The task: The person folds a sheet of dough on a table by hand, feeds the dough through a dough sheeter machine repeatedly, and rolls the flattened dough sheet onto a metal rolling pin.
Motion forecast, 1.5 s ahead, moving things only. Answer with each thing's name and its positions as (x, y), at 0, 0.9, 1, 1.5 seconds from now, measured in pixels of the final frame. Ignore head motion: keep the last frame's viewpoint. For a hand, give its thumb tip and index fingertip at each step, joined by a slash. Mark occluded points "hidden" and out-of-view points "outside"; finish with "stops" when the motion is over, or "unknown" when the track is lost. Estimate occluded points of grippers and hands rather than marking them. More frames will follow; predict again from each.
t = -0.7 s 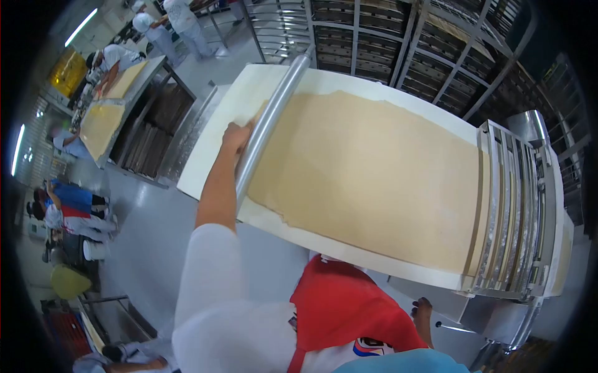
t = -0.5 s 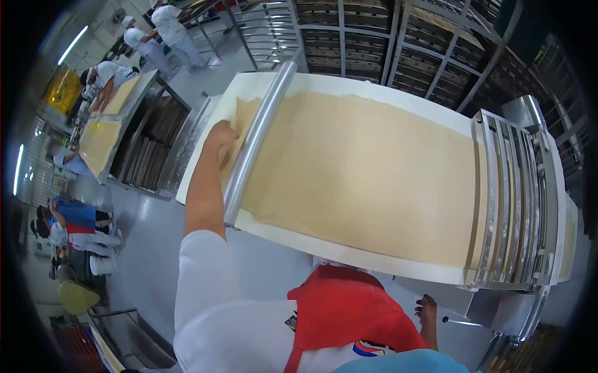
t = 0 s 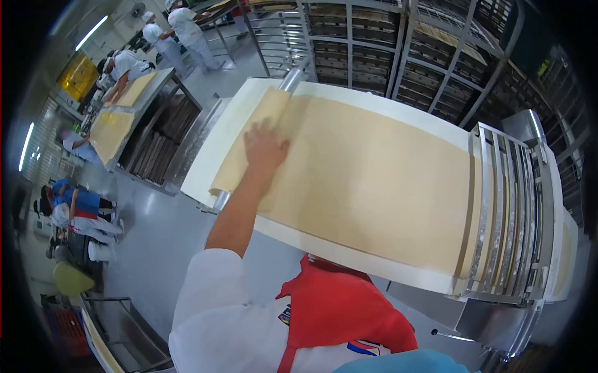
left hand: (287, 148)/(275, 129) (241, 128)/(230, 131) stops

